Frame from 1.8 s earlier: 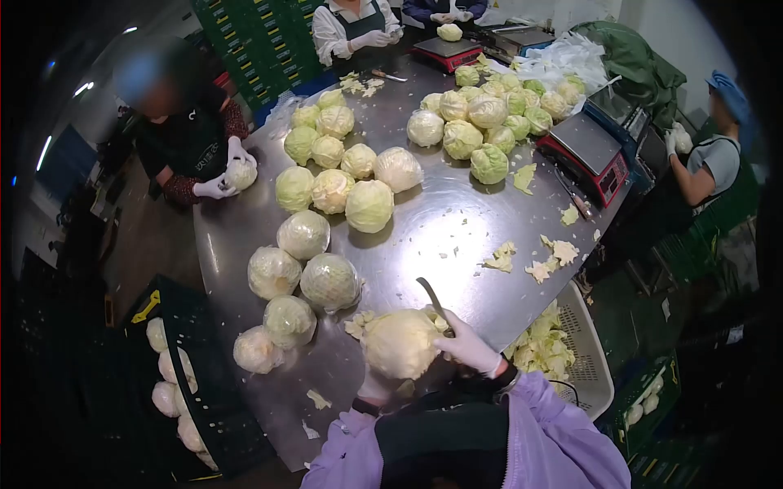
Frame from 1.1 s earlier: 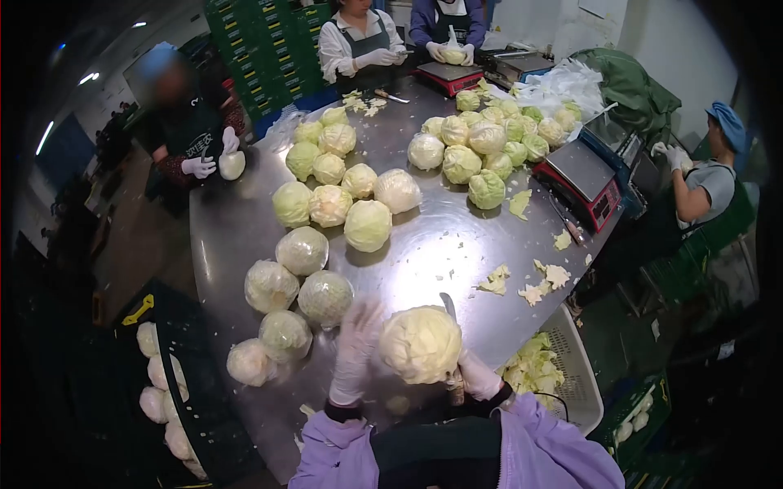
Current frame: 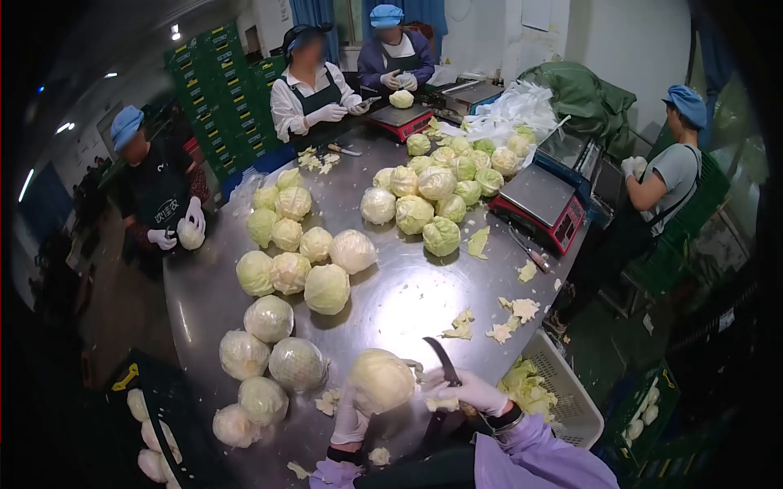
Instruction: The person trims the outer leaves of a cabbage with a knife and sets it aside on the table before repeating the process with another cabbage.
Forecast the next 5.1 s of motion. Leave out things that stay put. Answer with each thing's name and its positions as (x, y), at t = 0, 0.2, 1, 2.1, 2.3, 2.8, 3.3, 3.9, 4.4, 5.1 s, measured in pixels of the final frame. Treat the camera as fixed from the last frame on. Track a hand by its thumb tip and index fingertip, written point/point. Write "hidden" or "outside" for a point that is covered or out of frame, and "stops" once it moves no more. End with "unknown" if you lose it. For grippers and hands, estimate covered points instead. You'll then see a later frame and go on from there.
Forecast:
curved knife with wooden handle: (447, 369) (442, 350) (440, 270) (414, 335) (408, 375) (439, 418) (427, 421) (403, 394) (385, 401) (435, 375)
pale yellow cabbage: (380, 380) (418, 360) (541, 189) stops
pale green cabbage: (327, 289) (327, 289) (327, 289) (381, 352) (377, 403) (390, 417) (399, 416) (381, 418) (378, 410) (368, 412)
left hand: (356, 382)/(368, 370) (389, 371)/(380, 349) (349, 365)/(344, 357) (378, 368)/(356, 347) (382, 425)/(348, 397) (406, 442)/(371, 404) (420, 431)/(383, 401) (384, 430)/(351, 400) (385, 408)/(359, 387) (376, 425)/(346, 400)
right hand: (436, 396)/(429, 390) (459, 360)/(429, 358) (428, 259)/(427, 255) (402, 342)/(402, 323) (401, 396)/(392, 373) (439, 438)/(438, 423) (437, 439)/(440, 433) (411, 414)/(406, 399) (397, 411)/(397, 387) (434, 386)/(432, 375)

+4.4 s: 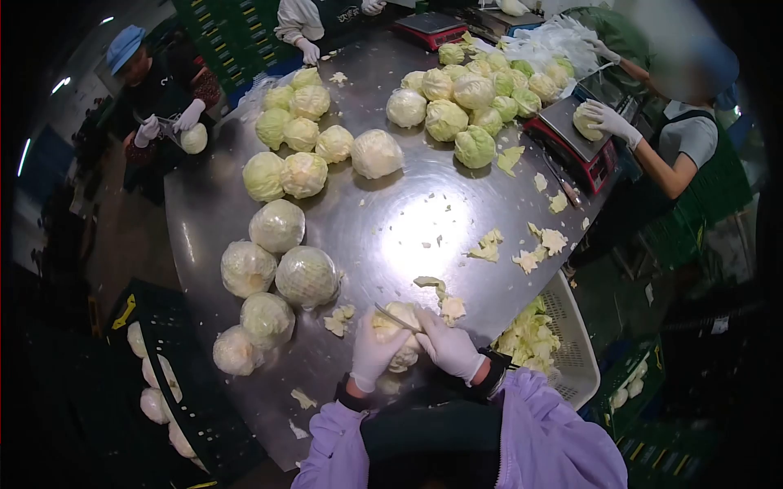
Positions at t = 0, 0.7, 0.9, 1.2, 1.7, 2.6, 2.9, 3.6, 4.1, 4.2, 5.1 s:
curved knife with wooden handle: (406, 325) (460, 298) (419, 327) (400, 319) (416, 309) (441, 292) (440, 296) (404, 305) (395, 313) (406, 307) (404, 282)
pale green cabbage: (396, 335) (383, 335) (396, 335) (403, 332) (412, 329) (431, 328) (421, 330) (382, 335) (384, 337) (391, 329) (392, 320)
left hand: (405, 333)/(376, 307) (393, 352)/(360, 321) (412, 358)/(375, 321) (423, 353)/(395, 331) (434, 353)/(400, 318) (443, 353)/(432, 310) (428, 356)/(419, 309) (394, 364)/(355, 318) (402, 367)/(365, 318) (408, 360)/(373, 313) (400, 348)/(368, 303)
right hand: (419, 337)/(420, 309) (458, 311)/(456, 298) (423, 332)/(429, 294) (413, 333)/(415, 299) (416, 325)/(420, 295) (447, 312)/(448, 294) (430, 330)/(424, 298) (404, 329)/(408, 305) (406, 327)/(400, 309) (413, 318)/(409, 302) (408, 295)/(411, 292)

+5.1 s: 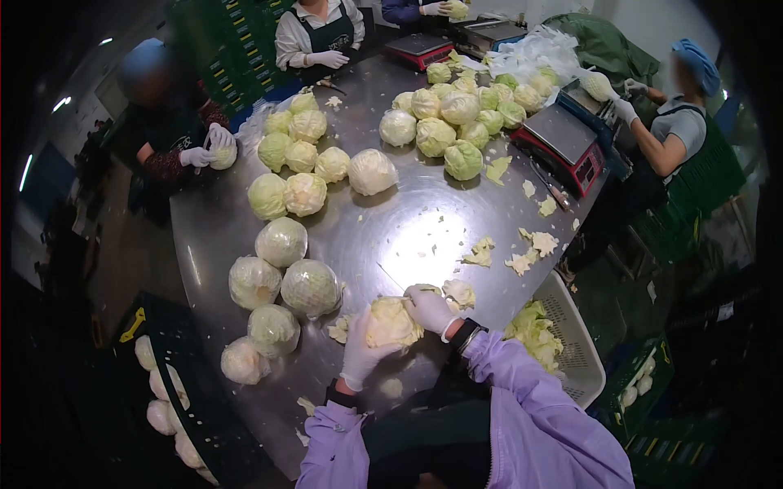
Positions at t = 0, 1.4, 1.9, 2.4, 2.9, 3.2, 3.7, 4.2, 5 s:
curved knife with wooden handle: (401, 289) (425, 302) (450, 289) (471, 277) (446, 339) (442, 313) (445, 306) (442, 310) (420, 330)
pale green cabbage: (391, 324) (371, 354) (373, 355) (353, 347) (409, 332) (411, 336) (417, 332) (394, 341) (391, 341)
pile of cabbage leaf scraps: (458, 293) (458, 293) (458, 293) (468, 284) (488, 264) stops
left hand: (399, 348)/(368, 308) (367, 368)/(347, 341) (383, 376)/(353, 346) (322, 355)/(336, 339) (408, 371)/(380, 315) (406, 354)/(389, 322) (361, 360)/(375, 340) (359, 359)/(379, 340) (409, 357)/(368, 327)
right hand: (406, 301)/(409, 297) (431, 327)/(434, 312) (385, 344)/(390, 330) (475, 300)/(480, 293) (441, 322)/(418, 318) (445, 320)/(422, 322) (451, 319)/(425, 316) (435, 333)/(421, 308) (420, 342)/(420, 319)

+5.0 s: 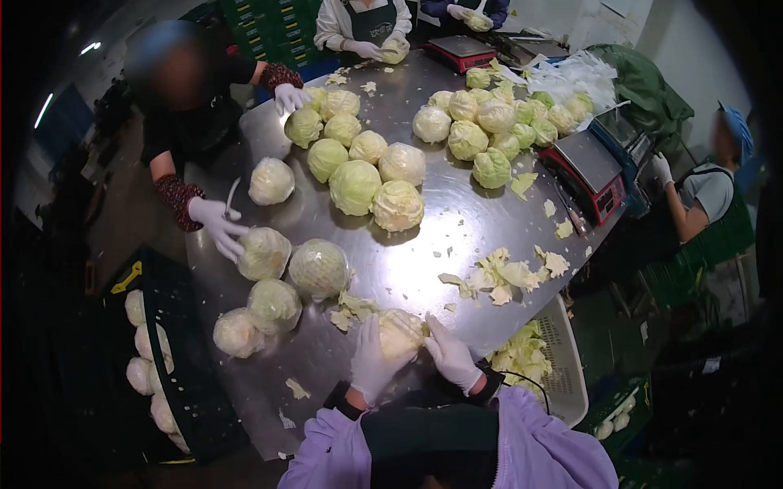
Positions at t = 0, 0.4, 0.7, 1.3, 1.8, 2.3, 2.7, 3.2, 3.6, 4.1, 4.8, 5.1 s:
curved knife with wooden handle: (427, 330) (408, 318) (414, 297) (438, 294) (381, 330) (404, 284) (382, 306) (381, 321) hidden hidden (368, 352) (375, 354)
pale green cabbage: (396, 336) (397, 329) (404, 325) (383, 342) (377, 341) (378, 339) (383, 338) (366, 341) (377, 339) (367, 360) (374, 350) (380, 347)
left hand: (412, 355)/(376, 318) (419, 345)/(381, 312) (416, 347)/(381, 311) (391, 367)/(360, 324) (402, 363)/(370, 333) (384, 369)/(364, 320) (410, 356)/(378, 319) (378, 364)/(354, 327) (383, 362)/(357, 325) (383, 384)/(353, 345) (393, 374)/(365, 330) (391, 373)/(372, 326)
right hand: (425, 342)/(429, 319) (418, 328)/(420, 313) (425, 308)/(424, 303) (432, 310)/(442, 297) (394, 340)/(395, 311) (406, 303)/(407, 292) (394, 317)/(396, 304) (392, 333)/(390, 318) (408, 317)/(412, 312) (390, 345)/(400, 326) (389, 372)/(382, 345) (398, 360)/(384, 343)

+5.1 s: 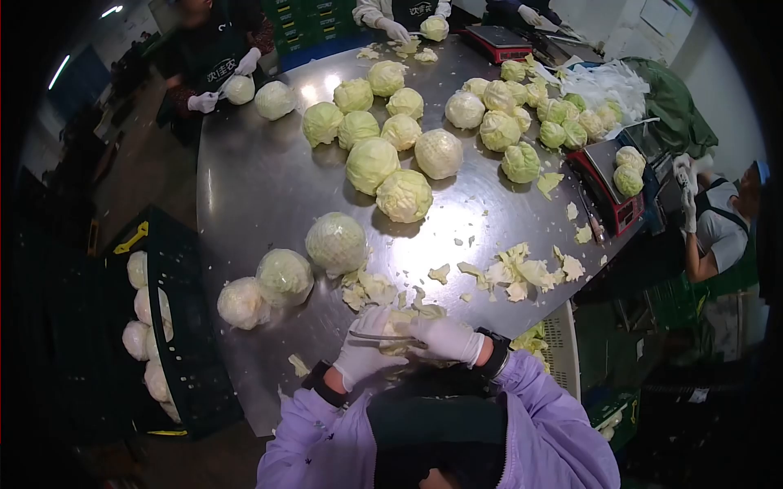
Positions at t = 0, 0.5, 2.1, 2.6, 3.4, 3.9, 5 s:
curved knife with wooden handle: (389, 339) (447, 268) (405, 384) (465, 277) (503, 217) (519, 188) (535, 307)
pale green cabbage: (398, 334) (397, 333) (384, 298) (386, 303) (558, 242) (548, 145) (548, 145)
crinkled yellowish cabbage: (404, 196) (404, 196) (404, 196) (404, 196) (404, 196) (404, 196) (401, 273)
pile of cabbage leaf scraps: (517, 273) (517, 273) (517, 273) (517, 273) (517, 273) (491, 274) (536, 356)
left hand: (402, 360)/(389, 309) (397, 360)/(385, 310) (411, 324)/(398, 293) (407, 332)/(409, 299) (398, 305)/(384, 276) (480, 329)/(480, 302) (412, 296)/(397, 266)
right hand: (412, 348)/(399, 328) (447, 297)/(439, 288) (410, 387)/(405, 378) (442, 307)/(437, 293) (576, 257)/(556, 244) (514, 175)/(505, 173) (525, 324)/(548, 303)

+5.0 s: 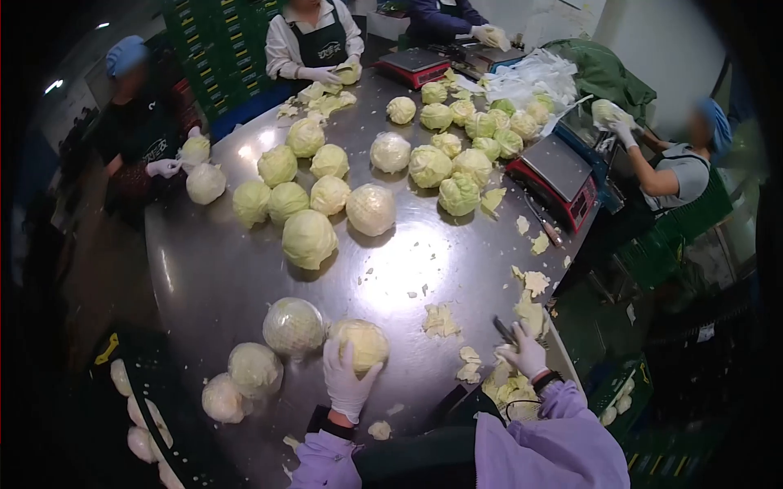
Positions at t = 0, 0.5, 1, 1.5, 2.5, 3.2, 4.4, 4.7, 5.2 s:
curved knife with wooden handle: (507, 334) (454, 363) (416, 324) (525, 317) hidden hidden (419, 375) (422, 369) (422, 363)
crinkled yellowish cabbage: (360, 346) (399, 386) (397, 392) (388, 395) (407, 372) (410, 376) (403, 383) stops
plastic-wrapped whitish cabbage: (226, 399) (226, 399) (226, 399) (226, 399) (226, 399) (226, 399) (226, 399) (225, 398) (229, 331)
plastic-wrapped light green cabbage: (254, 369) (254, 369) (254, 369) (254, 369) (254, 369) (254, 369) (254, 369) (254, 369) (269, 339)
left hand: (376, 366)/(353, 345) (413, 411)/(392, 375) (409, 414)/(384, 384) (392, 419)/(363, 379) (423, 396)/(393, 363) (420, 397)/(421, 388) (385, 424)/(348, 385) (214, 418)/(197, 423) (213, 335)/(201, 342)
right hand: (500, 353)/(518, 325) (460, 377)/(458, 364) (416, 340)/(410, 326) (530, 297)/(532, 290) (417, 390)/(419, 365) unknown

